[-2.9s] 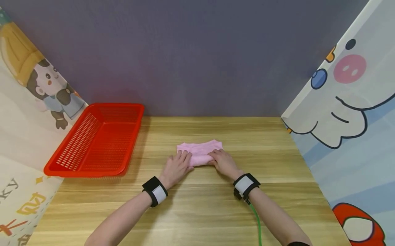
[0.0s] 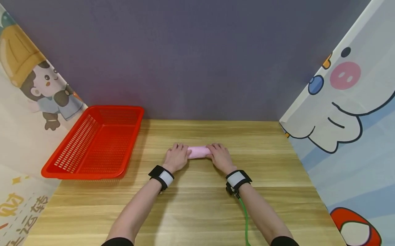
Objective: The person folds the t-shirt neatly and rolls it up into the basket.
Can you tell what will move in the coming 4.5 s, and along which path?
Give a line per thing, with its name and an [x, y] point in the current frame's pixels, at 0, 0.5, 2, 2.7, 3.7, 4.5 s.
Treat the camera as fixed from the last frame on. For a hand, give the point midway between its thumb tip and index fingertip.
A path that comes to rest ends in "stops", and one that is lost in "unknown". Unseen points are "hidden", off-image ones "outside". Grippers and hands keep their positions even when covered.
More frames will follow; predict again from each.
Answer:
pink t-shirt: [199, 152] [198, 151] [195, 155] [167, 144] [121, 137] hidden
left hand: [190, 150] [190, 149] [190, 163] [165, 154] [117, 147] unknown
right hand: [208, 152] [208, 148] [209, 144] [175, 128] [127, 128] unknown

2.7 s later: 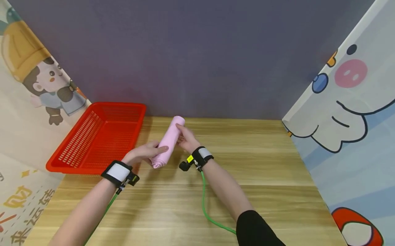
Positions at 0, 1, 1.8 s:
pink t-shirt: [169, 141] [123, 134] hidden
left hand: [167, 152] [119, 143] unknown
right hand: [177, 125] [129, 125] unknown

